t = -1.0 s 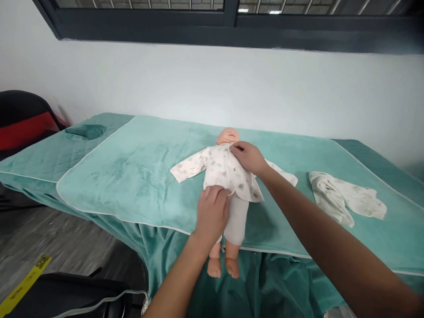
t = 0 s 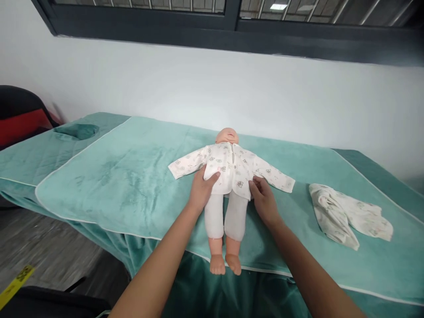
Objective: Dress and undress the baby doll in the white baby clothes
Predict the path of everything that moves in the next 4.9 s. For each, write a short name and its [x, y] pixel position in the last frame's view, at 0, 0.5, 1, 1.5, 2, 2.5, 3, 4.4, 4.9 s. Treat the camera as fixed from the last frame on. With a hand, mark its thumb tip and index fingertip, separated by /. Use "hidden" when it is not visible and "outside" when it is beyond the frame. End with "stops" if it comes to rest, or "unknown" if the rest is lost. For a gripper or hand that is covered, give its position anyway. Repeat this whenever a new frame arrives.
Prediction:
baby doll: [227, 185] [226, 186] [226, 186] [226, 186] [230, 186] [231, 164] stops
white patterned baby jacket: [229, 169] [227, 170] [228, 170] [228, 170] [232, 169] [231, 150] [231, 151] [240, 149] [275, 186]
left hand: [220, 173]/[217, 164] [182, 174]/[185, 167] [178, 176]/[177, 165] [180, 178]/[180, 170] [222, 191]/[213, 175] [225, 166]/[216, 155] [209, 172]/[211, 166] [205, 176]/[207, 171] [204, 179]/[208, 171]
right hand: [250, 181]/[249, 179] [279, 188]/[281, 182] [274, 190]/[274, 177] [289, 217]/[288, 203] [267, 198]/[266, 190] [249, 165]/[247, 160] [252, 178]/[249, 173] [243, 171]/[238, 173] [356, 203]/[364, 197]

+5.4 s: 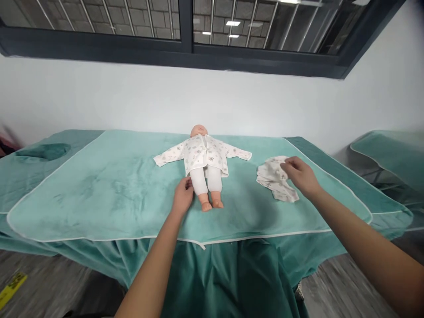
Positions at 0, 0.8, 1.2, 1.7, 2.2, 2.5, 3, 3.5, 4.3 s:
white patterned baby pants: [277, 178] [194, 202] [175, 218] [178, 225] [199, 212] [204, 211] [208, 216] [202, 209] [202, 226]
left hand: [192, 187]/[195, 180] [199, 151]/[195, 131] [197, 186]/[186, 175] [199, 189]/[191, 186] [197, 162]/[199, 168] [218, 184]/[207, 191] [201, 171]/[204, 175] [203, 182]/[198, 175] [208, 192]/[205, 185]
right hand: [283, 164]/[285, 167] [182, 120]/[194, 128] [195, 172]/[197, 164] [198, 173]/[211, 171] [202, 186]/[201, 192] [206, 159]/[207, 170] [207, 171]/[201, 174] [205, 166]/[205, 175] [203, 208]/[194, 205]

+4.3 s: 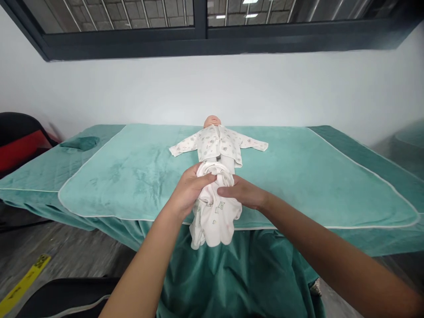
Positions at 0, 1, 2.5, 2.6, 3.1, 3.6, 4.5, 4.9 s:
white patterned baby pants: [215, 207] [220, 229] [231, 186] [230, 182] [226, 175] [224, 178] [217, 176] [219, 175]
left hand: [221, 175]/[218, 169] [224, 209]/[223, 202] [238, 165]/[235, 164] [236, 162]/[234, 159] [228, 156]/[228, 152] [226, 160]/[225, 159] [216, 150]/[216, 150] [220, 159]/[220, 153]
right hand: [215, 191]/[207, 189] [226, 209]/[215, 206] [242, 169]/[237, 165] [243, 167]/[239, 163] [242, 160]/[240, 159] [241, 167]/[238, 154] [221, 160]/[215, 155] [219, 154]/[216, 153]

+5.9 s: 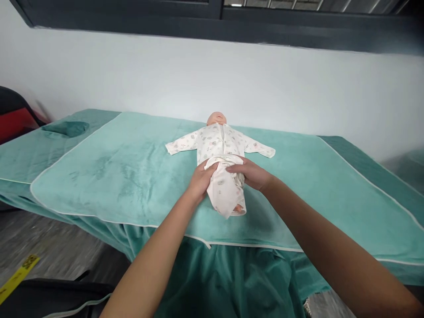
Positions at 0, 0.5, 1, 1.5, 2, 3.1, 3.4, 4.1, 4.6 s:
white patterned baby pants: [225, 186] [232, 205] [223, 212] [222, 202] [218, 194] [218, 190] [221, 191] [221, 191] [220, 194]
left hand: [222, 163]/[221, 161] [225, 201]/[222, 197] [208, 215]/[205, 210] [203, 198]/[205, 199] [201, 176]/[200, 172] [199, 164]/[202, 166] [213, 165]/[214, 153] [187, 161]/[187, 162] [202, 177]/[203, 178]
right hand: [226, 170]/[218, 162] [223, 188]/[224, 185] [215, 200]/[222, 195] [213, 189]/[216, 190] [213, 184]/[211, 180] [229, 163]/[230, 159] [224, 159]/[227, 156] [261, 163]/[265, 162] [239, 185]/[240, 180]

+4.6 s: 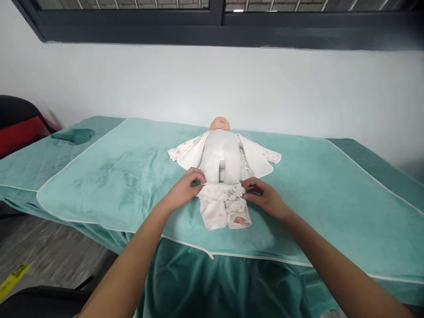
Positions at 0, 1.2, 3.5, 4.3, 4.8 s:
white patterned baby pants: [223, 203] [223, 190] [223, 188] stops
left hand: [205, 186]/[206, 186] [202, 149]/[201, 150] unknown
right hand: [244, 194]/[244, 188] [234, 141]/[237, 146] [234, 148]/[239, 146] [236, 147]/[235, 146] [235, 143]/[234, 143]

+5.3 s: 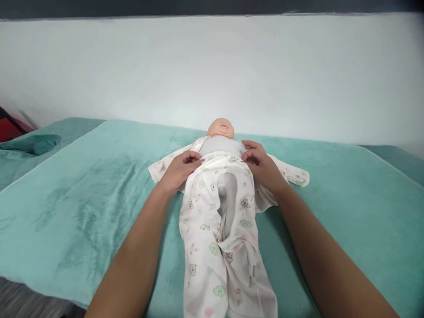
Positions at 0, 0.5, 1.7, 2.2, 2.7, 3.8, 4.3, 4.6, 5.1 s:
baby doll: [221, 184] [221, 184] [221, 184] [222, 181] [220, 176] [222, 178] [222, 178] [221, 174] [223, 182]
white patterned baby pants: [222, 231] [217, 225] [219, 221] [221, 218] [217, 216] [222, 216] [221, 213] [220, 205] [223, 205]
left hand: [205, 161]/[202, 162] [199, 145]/[194, 150] [195, 171]/[197, 171] [209, 167]/[209, 160] [202, 158]/[203, 158] [202, 154]/[205, 158] unknown
right hand: [240, 163]/[243, 163] [236, 146]/[240, 149] [244, 161]/[243, 166] [244, 172]/[236, 165] [242, 170]/[235, 163] [242, 166]/[239, 168] [241, 171]/[234, 169] [238, 168]/[232, 160] [257, 180]/[257, 169]

